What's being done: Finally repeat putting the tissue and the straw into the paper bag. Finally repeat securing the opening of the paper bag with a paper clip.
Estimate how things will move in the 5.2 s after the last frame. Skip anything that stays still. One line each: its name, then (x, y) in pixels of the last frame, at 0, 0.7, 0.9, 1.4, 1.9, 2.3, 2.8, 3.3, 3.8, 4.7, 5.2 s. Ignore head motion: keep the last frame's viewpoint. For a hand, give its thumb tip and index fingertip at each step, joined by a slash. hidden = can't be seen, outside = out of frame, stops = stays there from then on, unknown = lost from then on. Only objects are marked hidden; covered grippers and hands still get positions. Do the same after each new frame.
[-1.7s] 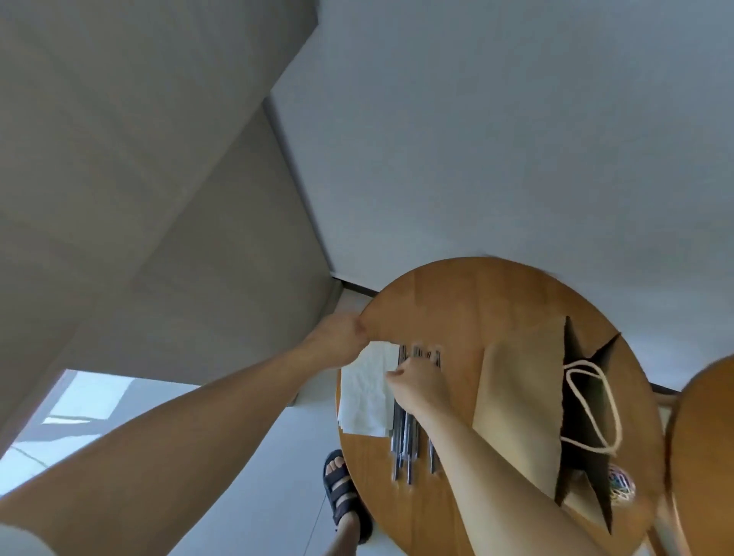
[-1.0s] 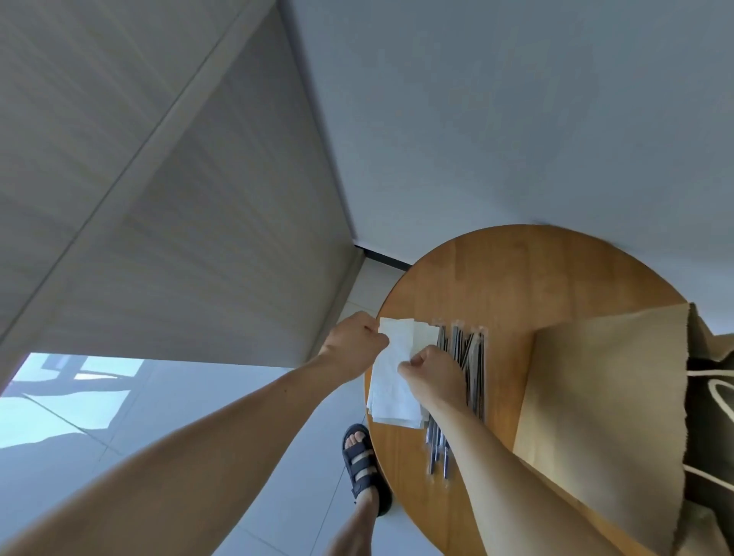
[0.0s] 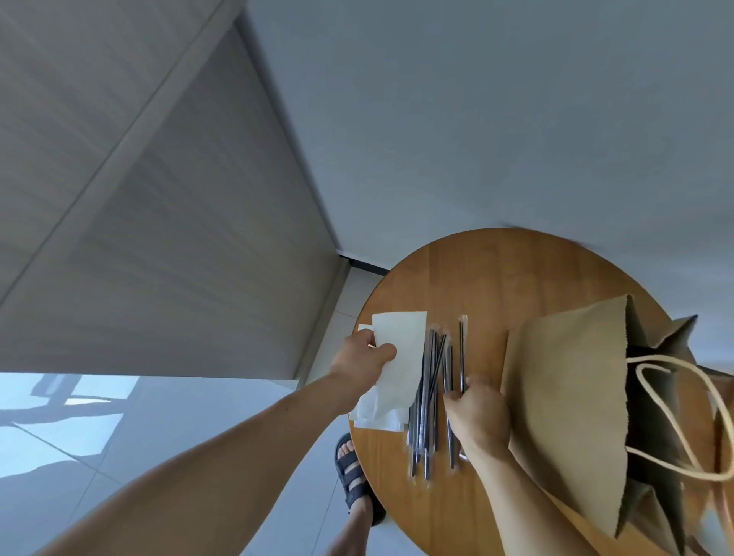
brown paper bag: (596, 418) (596, 418) (596, 418) (596, 418) (597, 426) (596, 451) (609, 440) (603, 422) (611, 442) (632, 419) (627, 405)
white tissue: (398, 359) (509, 275) (615, 248) outside (714, 231) (657, 296) (589, 356) (562, 402) (618, 439) hidden hidden
wrapped black straw: (463, 381) (501, 319) (585, 284) outside (691, 258) (655, 346) (592, 372) (575, 406) (615, 444) hidden hidden
left hand: (390, 350)/(388, 349) (509, 278)/(505, 282) (604, 229)/(601, 232) outside (649, 452)/(581, 414) (556, 393)/(538, 422) (554, 400)/(543, 421) (550, 398)/(526, 410) (622, 424)/(582, 395) (635, 387)/(619, 406) (630, 370)/(628, 377)
right hand: (455, 391)/(464, 385) (484, 332)/(496, 328) (602, 278)/(661, 237) outside (683, 257)/(685, 261) (648, 338)/(644, 320) (590, 397)/(596, 407) (572, 393)/(573, 400) (655, 374)/(657, 357) outside (714, 370)/(707, 369)

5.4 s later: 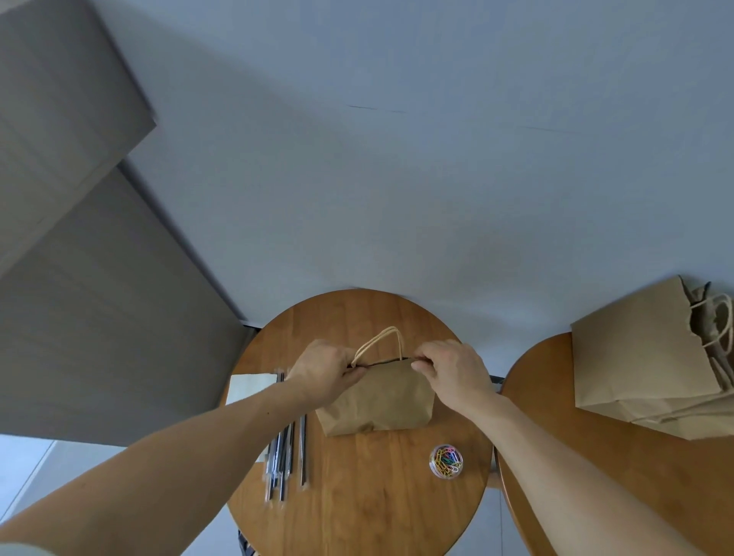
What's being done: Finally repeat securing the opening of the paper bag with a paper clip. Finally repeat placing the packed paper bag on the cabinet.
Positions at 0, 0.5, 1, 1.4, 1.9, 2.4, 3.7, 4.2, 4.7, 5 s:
brown paper bag: (378, 395) (386, 384) (389, 387) (389, 389) (389, 391) (372, 395) (374, 393) (379, 396) (346, 370) (200, 378)
yellow paper clip: hidden hidden hidden (449, 451) (450, 461) (376, 357) (379, 369) (379, 369) (339, 317) (212, 257)
left hand: (365, 365)/(362, 373) (366, 349)/(359, 366) (365, 358)/(354, 375) (368, 358)/(357, 372) (370, 360)/(363, 373) (368, 358)/(367, 370) (367, 362)/(366, 365) (326, 390)/(331, 382) (273, 351)/(282, 349) (88, 320)/(110, 340)
right hand: (412, 360)/(415, 360) (454, 432)/(452, 443) (449, 464)/(443, 473) (444, 460)/(447, 473) (454, 465)/(448, 462) (381, 356)/(376, 350) (399, 356)/(399, 349) (425, 375)/(423, 369) (403, 324)/(402, 333) (319, 272)/(323, 285)

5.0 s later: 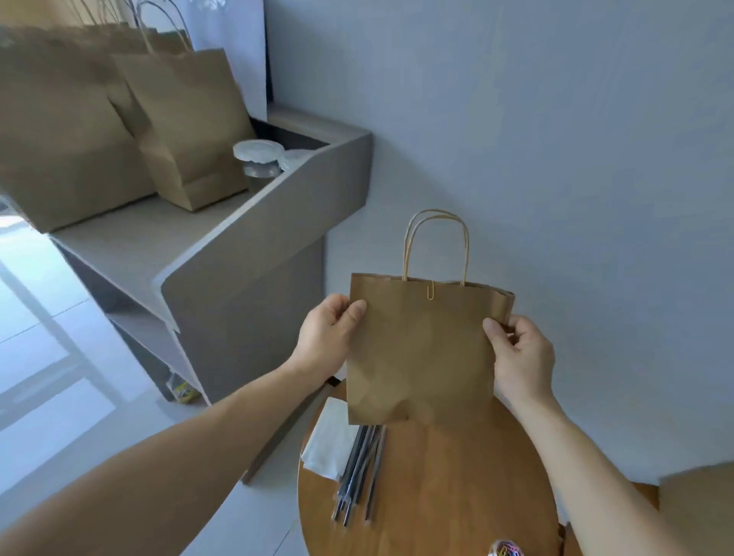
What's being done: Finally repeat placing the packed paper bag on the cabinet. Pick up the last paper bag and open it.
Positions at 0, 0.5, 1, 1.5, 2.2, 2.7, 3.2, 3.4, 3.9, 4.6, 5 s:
brown paper bag: (424, 352) (52, 204) outside (28, 119) (46, 121) outside outside outside hidden hidden hidden
yellow paper clip: (430, 290) (178, 54) outside (31, 71) (47, 73) (47, 73) hidden hidden hidden hidden hidden
brown paper bag: (702, 510) (702, 510) (702, 510) (702, 510) (702, 510) (702, 510) (702, 510) (702, 510) (702, 510) (702, 510) outside
left hand: (360, 301)/(359, 317) (5, 81)/(35, 128) outside outside outside outside (169, 132)/(177, 99) (285, 179)/(298, 141) outside outside outside
right hand: (487, 321)/(489, 329) (301, 113)/(299, 118) (95, 26)/(99, 27) (112, 94)/(111, 91) (121, 83)/(114, 70) (97, 69)/(112, 37) (223, 147)/(248, 120) (340, 204)/(370, 180) outside outside outside

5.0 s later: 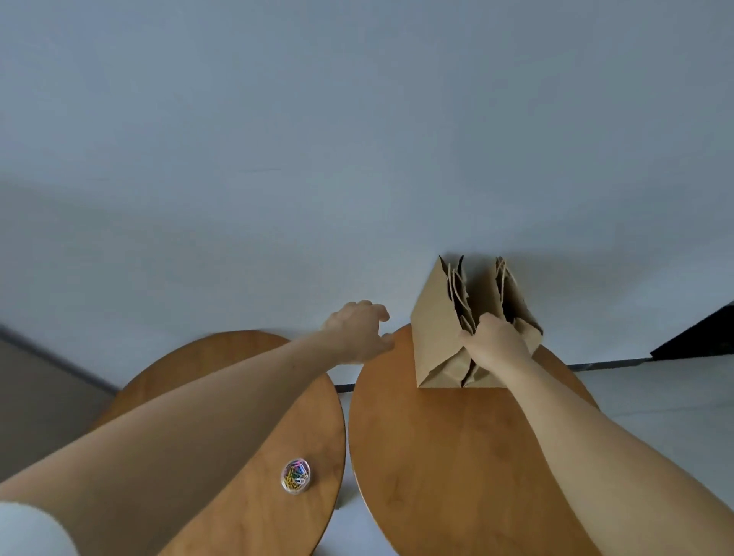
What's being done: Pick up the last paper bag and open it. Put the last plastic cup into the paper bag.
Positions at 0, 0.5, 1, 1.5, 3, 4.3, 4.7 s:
brown paper bag: (444, 327) (421, 321) (202, 382) (154, 451) (156, 457) stops
left hand: (390, 333)/(385, 312) (353, 337)/(345, 320) (190, 370)/(191, 347) (149, 438)/(154, 418) (114, 477)/(131, 429) outside outside
right hand: (464, 331)/(477, 338) (437, 311)/(440, 319) (244, 365)/(238, 377) (131, 465)/(170, 462) (183, 461)/(220, 401) outside outside

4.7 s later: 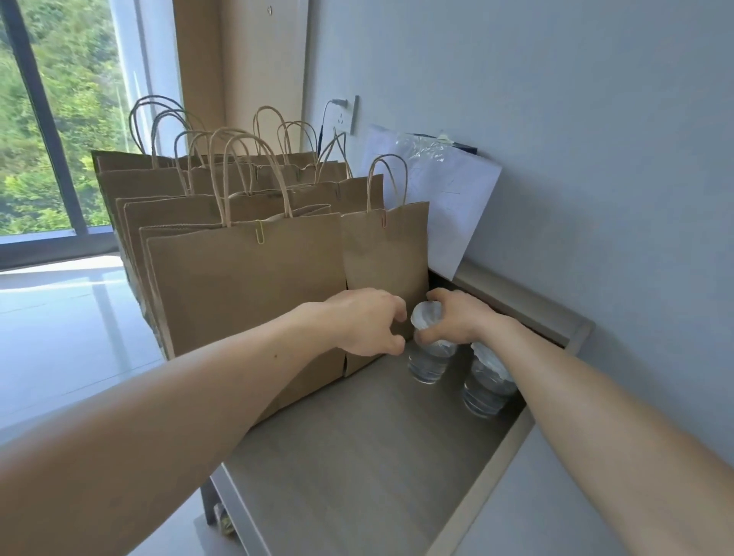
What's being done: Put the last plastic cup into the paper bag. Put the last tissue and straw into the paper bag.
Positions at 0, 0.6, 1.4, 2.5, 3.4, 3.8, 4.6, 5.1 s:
clear lidded plastic cup: (432, 344) (717, 338) outside outside outside outside stops
left hand: (404, 337)/(405, 310) (570, 351)/(553, 318) outside outside outside outside outside outside
right hand: (414, 341)/(426, 294) (673, 310)/(685, 240) outside outside outside outside outside outside

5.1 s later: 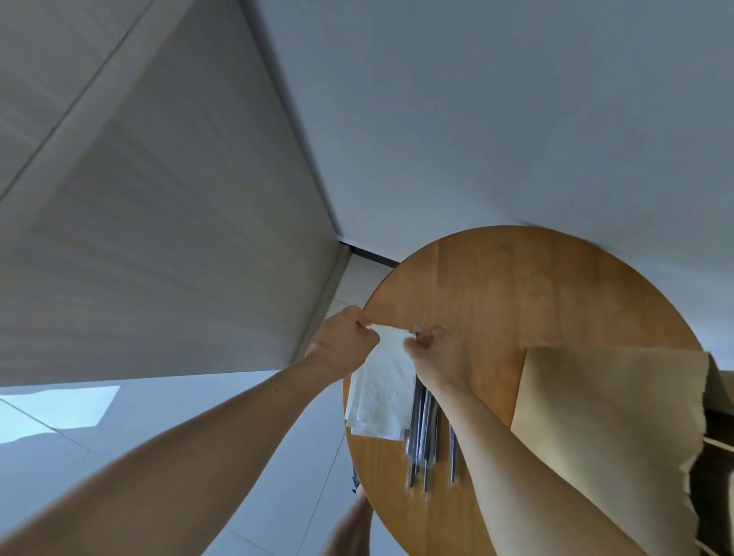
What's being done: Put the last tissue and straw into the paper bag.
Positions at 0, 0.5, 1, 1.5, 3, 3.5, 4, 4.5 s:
brown paper bag: (625, 447) (625, 447) (625, 447) (625, 447) (597, 444) (624, 461) (630, 452) (605, 456)
white tissue: (383, 378) (403, 364) (408, 373) (467, 339) outside (730, 431) (611, 473) (656, 509)
wrapped black straw: hidden (453, 405) (456, 411) (482, 359) outside outside (632, 482) (666, 507)
left hand: (370, 333)/(369, 325) (407, 343)/(405, 342) (414, 351)/(409, 350) (457, 328)/(463, 322) outside/(630, 474) (637, 457)/(623, 475) (609, 466)/(615, 506) (602, 460)/(588, 476)
right hand: (413, 343)/(417, 356) (460, 369)/(467, 380) (447, 407)/(460, 428) (473, 352)/(478, 365) outside (714, 442)/(714, 409) (615, 443)/(622, 448) (647, 430)/(657, 445)

